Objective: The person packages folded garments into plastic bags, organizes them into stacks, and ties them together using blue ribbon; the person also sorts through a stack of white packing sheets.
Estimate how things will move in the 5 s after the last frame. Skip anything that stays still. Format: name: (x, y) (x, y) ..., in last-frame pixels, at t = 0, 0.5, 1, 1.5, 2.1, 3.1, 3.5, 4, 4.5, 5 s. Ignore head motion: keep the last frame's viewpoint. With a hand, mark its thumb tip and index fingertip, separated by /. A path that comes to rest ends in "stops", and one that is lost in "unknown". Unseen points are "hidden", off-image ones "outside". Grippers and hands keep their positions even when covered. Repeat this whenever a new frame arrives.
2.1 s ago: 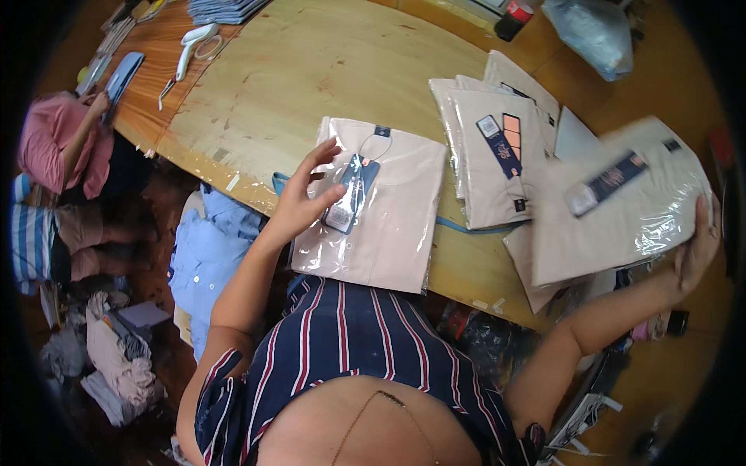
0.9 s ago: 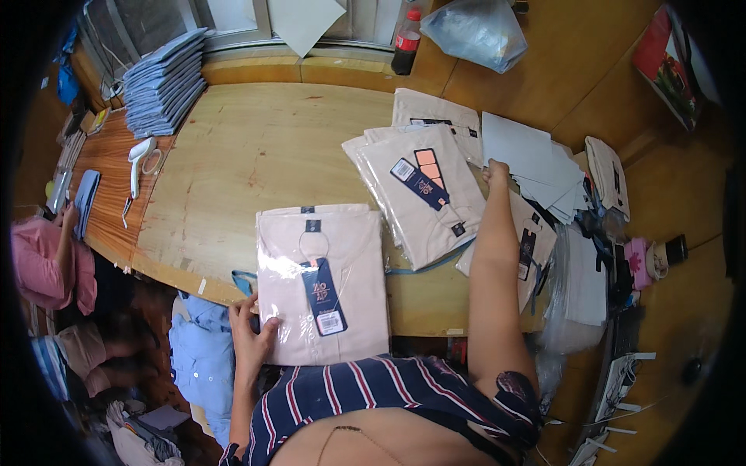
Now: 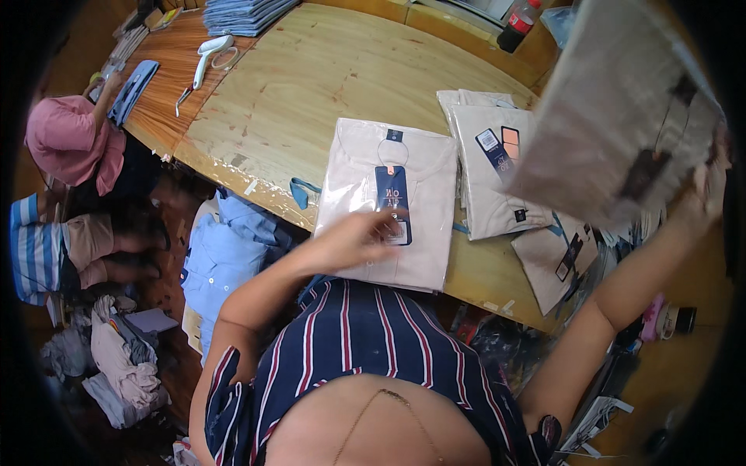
stack of bagged beige shirts: hidden hidden (371, 229) (382, 220) (376, 223) (378, 171) (386, 213) (379, 216) (390, 210) (390, 210)
bagged beige shirt with navy tag: (612, 116) (381, 144) (383, 201) (381, 209) (379, 215) (377, 164) (387, 210) (374, 212) (384, 212) (384, 212)
blue ribbon: (302, 192) (302, 192) (302, 192) (302, 192) (302, 192) (302, 192) (302, 192) (386, 220) (458, 243) (282, 147)
left hand: (394, 257)/(399, 213) (347, 131)/(361, 105) (338, 194)/(324, 169) (398, 112)/(375, 123) (392, 134)/(382, 141) (391, 144)/(382, 150) (396, 113)/(378, 104) (317, 194)/(312, 183) (278, 193)/(277, 191) (218, 97)/(216, 108)

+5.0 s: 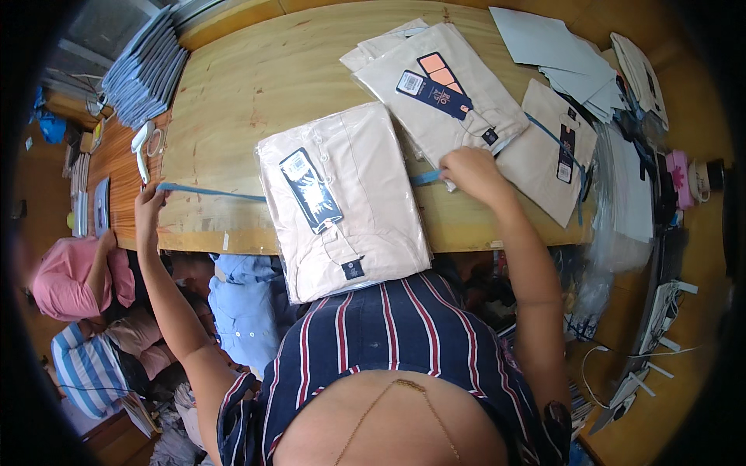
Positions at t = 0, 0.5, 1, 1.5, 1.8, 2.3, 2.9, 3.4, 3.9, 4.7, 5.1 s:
stack of bagged beige shirts: (344, 204) (344, 204) (344, 204) (344, 204) (344, 204) (344, 204) (309, 203) (325, 203) (311, 202) (286, 187) (279, 194)
blue ribbon: (227, 195) (254, 179) (340, 187) (309, 189) (302, 191) (390, 191) (288, 187) (286, 173) (262, 152) (282, 170) (253, 157)
left hand: (156, 187)/(160, 195) (206, 168)/(206, 85) (418, 193)/(425, 184) (413, 192)/(412, 189) (409, 206)/(414, 202) (386, 196)/(392, 185) (184, 176)/(206, 193) (208, 127)/(212, 137) (280, 177)/(276, 174) (227, 168)/(249, 168) (241, 166)/(237, 166)
right hand: (444, 175)/(447, 172) (423, 169)/(423, 172) (444, 184)/(441, 188) (428, 217)/(426, 214) (430, 189)/(422, 171) (432, 187)/(430, 183) (297, 153)/(315, 178) (284, 174)/(318, 175) (249, 175)/(282, 171) (295, 113)/(291, 145) (266, 147)/(265, 169)

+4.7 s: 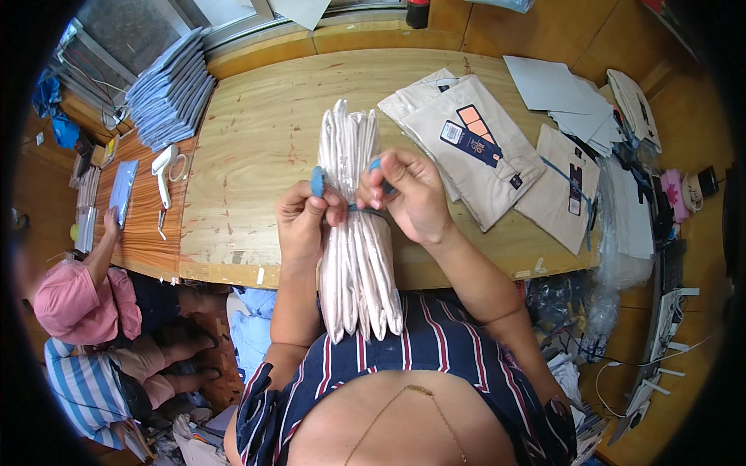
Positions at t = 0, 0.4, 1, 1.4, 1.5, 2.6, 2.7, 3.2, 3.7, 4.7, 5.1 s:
stack of bagged beige shirts: (356, 224) (344, 230) (335, 231) (342, 232) (342, 232) (390, 224) (408, 223) (358, 165) (369, 192) (352, 441) outside
blue ribbon: (352, 207) (322, 192) (330, 203) (341, 220) (344, 218) (411, 209) (409, 211) (374, 246) (356, 262) (357, 456) outside
left hand: (312, 201)/(329, 203) (313, 201)/(309, 200) (319, 212)/(314, 205) (322, 234)/(326, 225) (324, 232)/(328, 226) (355, 221)/(344, 201) (340, 202)/(322, 186) (312, 253)/(251, 183) (341, 266)/(286, 195) outside/(374, 453) outside
right hand: (389, 157)/(380, 185) (362, 185)/(358, 205) (352, 249)/(359, 242) (345, 195)/(329, 187) (344, 194)/(326, 183) (453, 187)/(448, 181) (459, 190)/(458, 182) (444, 226)/(486, 135) (448, 233)/(473, 151) (340, 443)/(308, 423) (356, 464)/(328, 464)

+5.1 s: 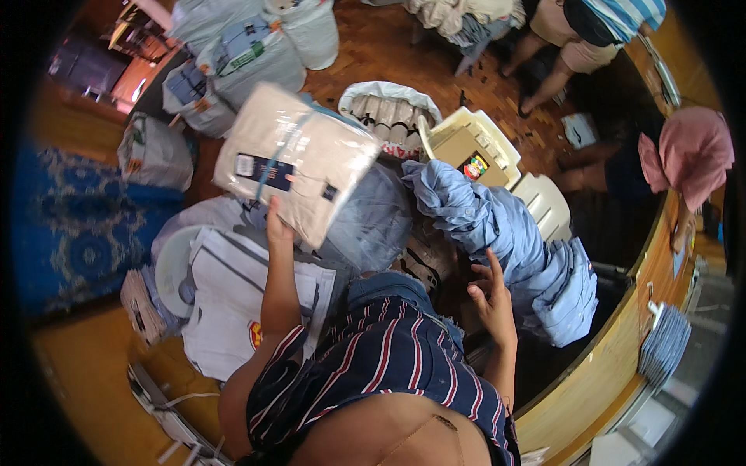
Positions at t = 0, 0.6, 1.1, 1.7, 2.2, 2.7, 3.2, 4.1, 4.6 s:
stack of bagged beige shirts: (297, 161) (317, 148) hidden hidden hidden hidden hidden hidden hidden
bagged beige shirt with orange tag: outside outside outside (499, 460) (527, 422) (523, 419) (556, 411) (539, 433) (544, 459)
bagged beige shirt with navy tag: hidden hidden outside outside outside outside (518, 439) hidden hidden
bagged beige shirt with navy tag: hidden hidden (525, 431) (525, 431) (525, 431) (525, 431) (483, 438) (513, 385) (542, 425)
left hand: (274, 196)/(282, 186) (378, 232)/(365, 222) (437, 317)/(444, 320) (510, 438)/(520, 430) (538, 398)/(550, 404) (569, 397)/(550, 399) (541, 409)/(550, 405) (549, 402)/(551, 399) (537, 445)/(554, 446)
right hand: (468, 289)/(491, 253) (425, 363)/(438, 357) (446, 409)/(453, 401) outside outside outside outside outside outside

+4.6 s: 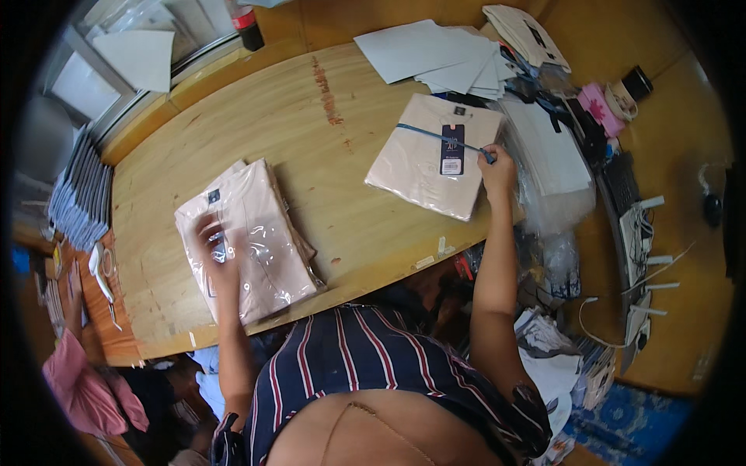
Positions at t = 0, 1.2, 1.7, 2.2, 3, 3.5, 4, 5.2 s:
small bundle of bagged beige shirts: (434, 155) (270, 214) (364, 146) (218, 225) (237, 244) (237, 206) (277, 255) (278, 258)
blue ribbon: (445, 139) (350, 122) (305, 229) (133, 279) (133, 279) (133, 279) (133, 279) (235, 219)
left hand: (244, 239)/(211, 221) (183, 304)/(194, 242) (234, 294)/(237, 282) (141, 273)/(124, 265) (203, 250)/(206, 245) (233, 284)/(211, 253) (250, 262)/(241, 240) (187, 210)/(190, 212)
right hand: (479, 155)/(485, 150) (381, 80)/(374, 52) (419, 54)/(414, 29) (216, 92)/(193, 94) (263, 206)/(269, 197) (309, 241)/(295, 192) (317, 221)/(320, 197) (222, 192)/(219, 194)

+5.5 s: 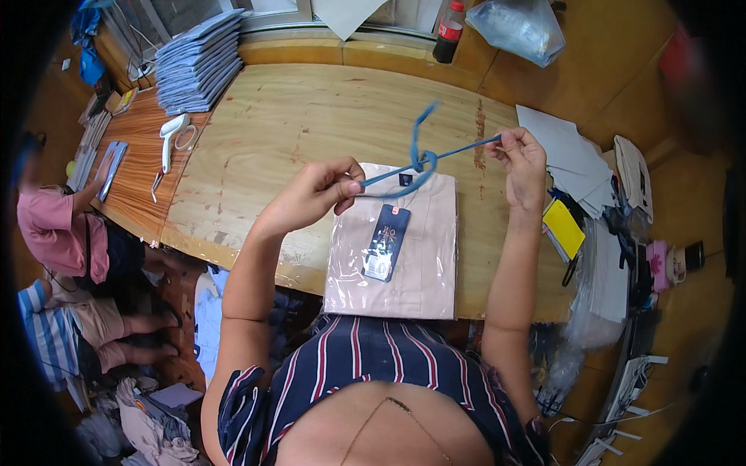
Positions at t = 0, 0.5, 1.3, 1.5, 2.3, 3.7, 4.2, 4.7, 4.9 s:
blue ribbon: (420, 161) (399, 160) (402, 185) (405, 163) (317, 249) (373, 230) (447, 252) (366, 225) (435, 257)
left hand: (365, 185)/(361, 190) (371, 162)/(376, 163) (409, 167)/(414, 166) (341, 164)/(341, 169) (311, 252)/(305, 264) (449, 254)/(454, 251) (448, 249)/(451, 247) (448, 262)/(451, 257) (438, 253)/(443, 250)
right hand: (499, 132)/(495, 134) (462, 167)/(452, 168) (411, 175)/(396, 164) (470, 172)/(463, 179) (459, 248)/(449, 252) (466, 243)/(459, 250) (461, 284)/(455, 279) (469, 253)/(460, 241) (475, 260)/(471, 254)

